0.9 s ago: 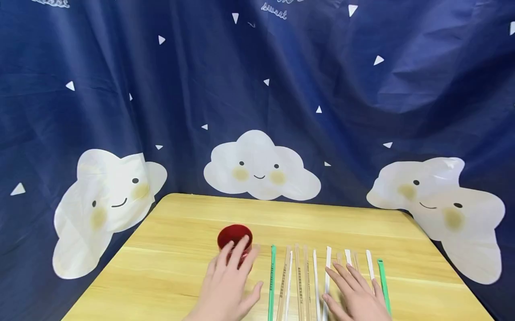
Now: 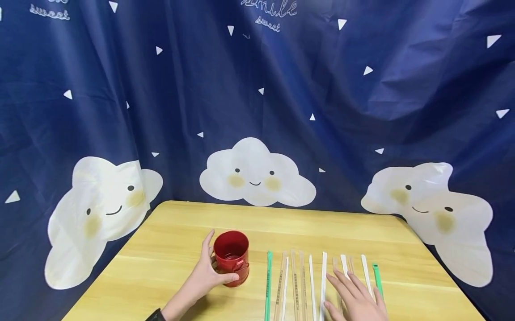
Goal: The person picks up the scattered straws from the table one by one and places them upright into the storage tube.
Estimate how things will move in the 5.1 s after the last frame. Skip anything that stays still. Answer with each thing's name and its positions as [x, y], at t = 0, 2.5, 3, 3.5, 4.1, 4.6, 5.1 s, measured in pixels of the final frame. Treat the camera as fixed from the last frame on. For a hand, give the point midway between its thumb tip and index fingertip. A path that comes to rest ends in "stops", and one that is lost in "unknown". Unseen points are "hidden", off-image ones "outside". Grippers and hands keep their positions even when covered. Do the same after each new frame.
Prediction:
green wrapped straw: [380, 289] hidden hidden hidden [392, 288] [376, 276] [347, 247]
left hand: [224, 252] [232, 258] stops

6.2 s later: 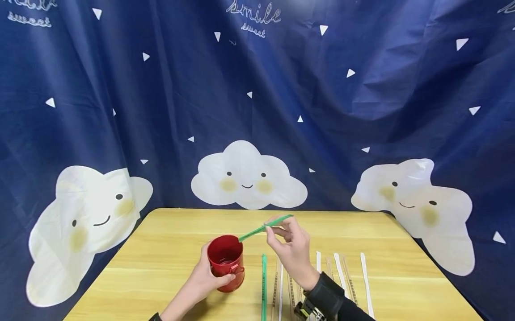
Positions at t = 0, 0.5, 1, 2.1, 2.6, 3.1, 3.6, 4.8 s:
green wrapped straw: [266, 227] [241, 242] [222, 247] [209, 254] stops
right hand: [270, 228] [242, 242] [221, 250] [251, 242] [318, 262] [364, 288] [368, 290] [372, 292]

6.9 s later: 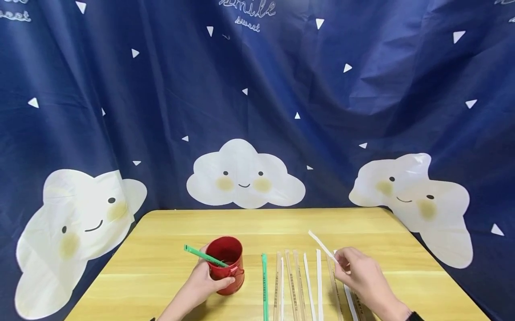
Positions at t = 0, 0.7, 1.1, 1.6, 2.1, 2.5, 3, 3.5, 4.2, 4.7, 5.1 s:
white wrapped straw: [335, 259] [321, 245] [308, 226] [264, 224] [237, 225] [222, 231] [205, 243] stops
brown paper-wrapped straw: [356, 300] [356, 300] [356, 300] [356, 300] [356, 300] [356, 300] [356, 300] [356, 300] [356, 300] [356, 300] [352, 286]
right hand: [338, 267] [326, 250] [308, 232] [266, 229] [239, 231] [224, 237] [221, 241] [245, 231] [337, 264] [347, 287] [347, 288]

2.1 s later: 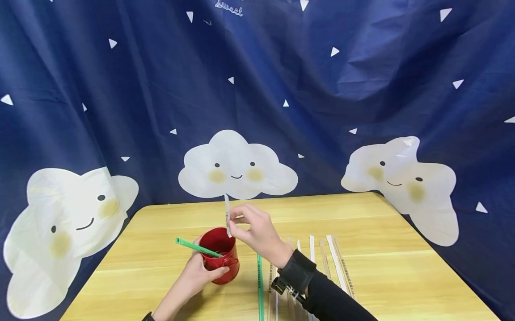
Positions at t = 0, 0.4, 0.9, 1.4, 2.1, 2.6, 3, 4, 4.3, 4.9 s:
white wrapped straw: [228, 217] [214, 224] [198, 236] stops
brown paper-wrapped straw: [344, 266] [344, 266] [344, 266] [344, 266] [344, 266] [344, 266] [332, 270] [341, 271] [342, 270] [346, 264]
right hand: [229, 222] [215, 230] [213, 233] [236, 223] [329, 250] [339, 271] [339, 272] [349, 269] stops

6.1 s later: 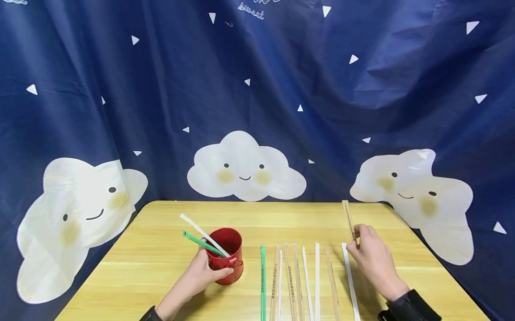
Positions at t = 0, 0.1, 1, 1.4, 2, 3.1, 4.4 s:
brown paper-wrapped straw: [355, 239] [353, 236] [331, 229] [322, 224] [299, 214] [273, 210] [234, 221]
right hand: [355, 240] [354, 237] [333, 229] [324, 226] [299, 216] [272, 213] [234, 222]

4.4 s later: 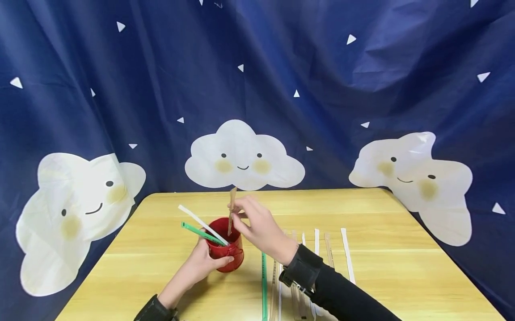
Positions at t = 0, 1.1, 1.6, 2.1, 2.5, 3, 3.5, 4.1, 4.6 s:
brown paper-wrapped straw: [231, 212] [207, 245] stops
white wrapped straw: [350, 265] [350, 265] [350, 265] [350, 265] [350, 265] [350, 268] [352, 266] [353, 262] [351, 254]
left hand: [227, 242] [231, 252] stops
right hand: [231, 214] [219, 235] [234, 229] [276, 236] [319, 245] [348, 258] [352, 263] [353, 263] [350, 258]

